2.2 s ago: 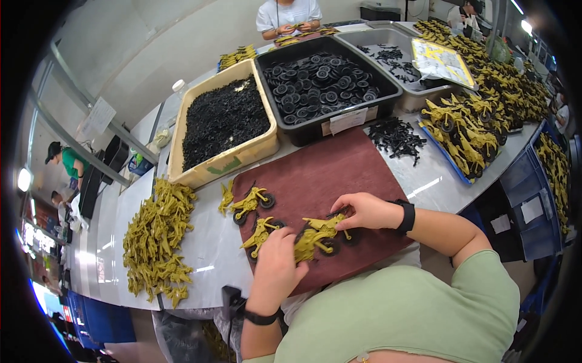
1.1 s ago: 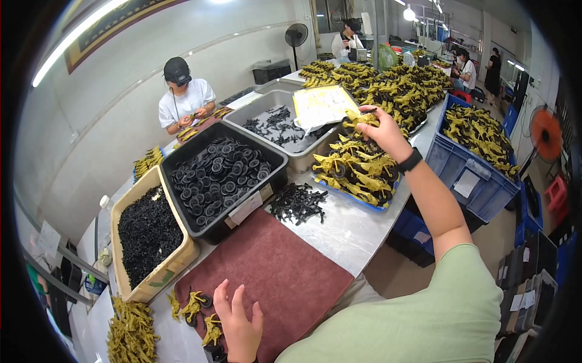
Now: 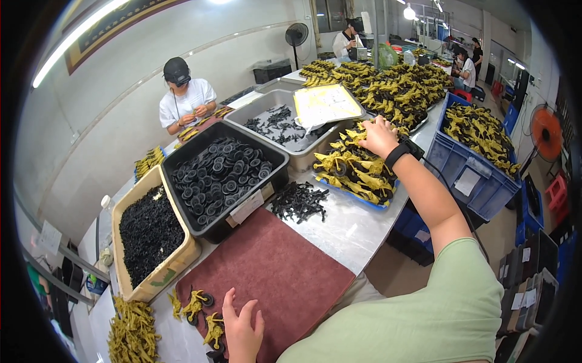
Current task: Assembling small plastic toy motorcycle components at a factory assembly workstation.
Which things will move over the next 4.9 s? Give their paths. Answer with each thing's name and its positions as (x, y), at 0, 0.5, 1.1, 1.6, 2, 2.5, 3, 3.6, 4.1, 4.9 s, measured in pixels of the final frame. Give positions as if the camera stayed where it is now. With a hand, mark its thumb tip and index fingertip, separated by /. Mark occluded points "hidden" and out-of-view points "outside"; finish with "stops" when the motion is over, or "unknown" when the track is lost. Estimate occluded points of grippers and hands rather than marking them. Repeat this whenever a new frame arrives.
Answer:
yellow toy motorcycle: (195, 304) (195, 304) (196, 310) (278, 180) (354, 137) (353, 139) hidden hidden hidden hidden
yellow toy motorcycle: (215, 330) (215, 330) (213, 328) (226, 324) (235, 312) (246, 303) (326, 264) (382, 164) (373, 179) hidden
left hand: (258, 313)/(255, 302) (227, 329)/(211, 315) (234, 343)/(212, 329) (235, 336)/(219, 318) (240, 327)/(221, 305) (247, 319)/(234, 295) (311, 288)/(307, 258) (292, 291)/(290, 268) (291, 294)/(293, 275) (279, 308)/(280, 295)
right hand: (360, 145)/(366, 123) (292, 208)/(284, 193) (203, 307)/(196, 288) (297, 179)/(298, 160) (362, 138)/(361, 125) (354, 151)/(355, 132) (329, 276)/(318, 252) (389, 171)/(398, 159) (379, 189)/(382, 176) (389, 223)/(387, 210)

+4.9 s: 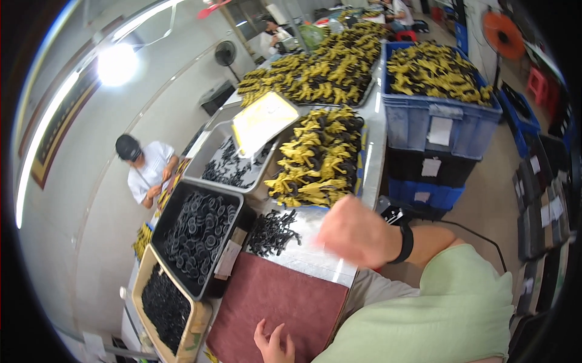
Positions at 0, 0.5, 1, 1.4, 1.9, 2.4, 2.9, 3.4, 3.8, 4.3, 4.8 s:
left hand: (288, 337)/(282, 327) (290, 339)/(283, 330) (289, 340)/(282, 332) (288, 336)/(283, 328) (295, 330)/(286, 322) (297, 324)/(288, 316) (294, 324)/(286, 317) (294, 325)/(287, 318) (293, 325)/(286, 318) (287, 337)/(282, 328) (286, 339)/(280, 330)
right hand: (327, 250)/(312, 245) outside (331, 258)/(328, 255) (332, 260)/(332, 259) (344, 240)/(344, 240) (339, 238)/(340, 234) (339, 238)/(340, 233) (339, 238)/(339, 234) (348, 229)/(346, 229) (330, 261)/(331, 260) (330, 260)/(332, 261)

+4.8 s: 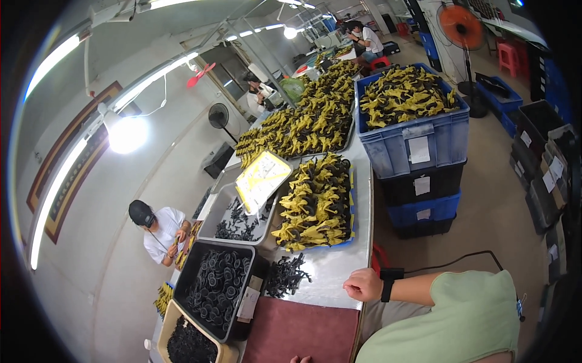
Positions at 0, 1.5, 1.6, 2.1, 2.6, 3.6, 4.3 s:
right hand: (346, 287)/(348, 288) (348, 286)/(350, 286) (348, 286)/(350, 286) (349, 285)/(350, 285) (352, 280)/(354, 280) (361, 232)/(359, 238) (357, 171)/(357, 175)

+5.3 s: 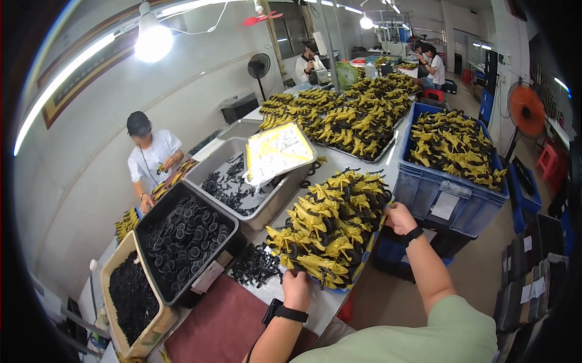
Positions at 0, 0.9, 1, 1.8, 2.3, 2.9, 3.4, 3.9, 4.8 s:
blue tray stacked with toy motorcycles: (331, 229) (332, 242) (332, 244) (254, 280) (178, 326) hidden hidden hidden hidden
left hand: (305, 272)/(303, 266) (303, 288)/(300, 275) (303, 289)/(299, 275) (221, 353)/(220, 344) outside unknown
right hand: (382, 209)/(382, 210) (389, 221)/(382, 210) (390, 221)/(383, 210) (327, 232)/(312, 227) (219, 274)/(210, 270) (134, 346)/(126, 337) outside unknown

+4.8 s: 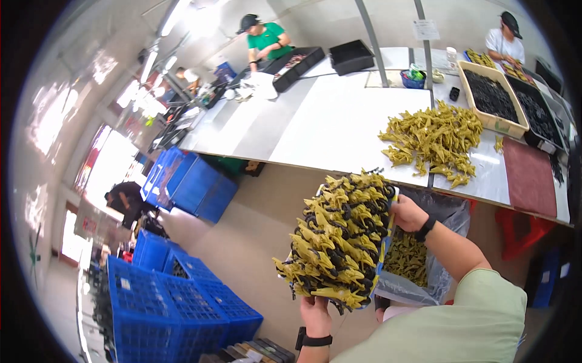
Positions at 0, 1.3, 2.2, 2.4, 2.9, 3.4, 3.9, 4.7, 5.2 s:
blue tray stacked with toy motorcycles: (339, 240) (327, 139) (321, 125) (332, 110) (332, 110) (332, 110) hidden hidden hidden
left hand: (320, 291)/(315, 284) (309, 174)/(307, 173) (307, 163)/(307, 160) (313, 167)/(315, 173) (400, 303)/(414, 278) (400, 301)/(398, 296) (441, 279)/(438, 274) (494, 210)/(488, 198) (510, 188)/(501, 171)
right hand: (386, 213)/(378, 199) (362, 131)/(364, 128) (365, 205)/(358, 196) (371, 260)/(365, 248) outside outside unknown

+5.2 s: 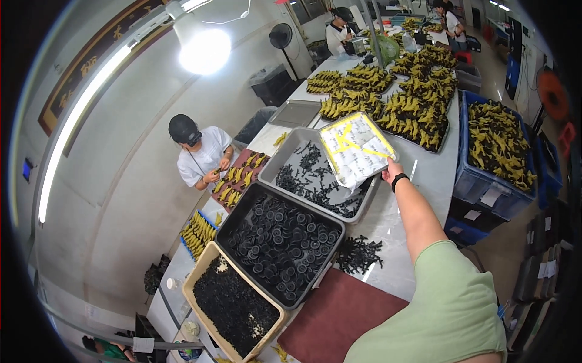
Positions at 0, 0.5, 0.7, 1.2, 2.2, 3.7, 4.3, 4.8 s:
paper-lined metal tray with yellow tape: (357, 149) (383, 152) (415, 171) (432, 227) (424, 226) stops
left hand: (329, 355)/(307, 350) (332, 353)/(318, 348) (337, 357)/(327, 352) (343, 341)/(339, 337) (393, 282)/(385, 279) (392, 272)/(393, 260) (399, 275)/(405, 260) (395, 272)/(397, 261)
right hand: (387, 156)/(384, 164) (418, 165)/(417, 168) (455, 199)/(454, 203) (452, 256)/(450, 257) (445, 282)/(444, 279) (424, 254)/(424, 250) (416, 253)/(415, 252) (415, 243)/(415, 243)

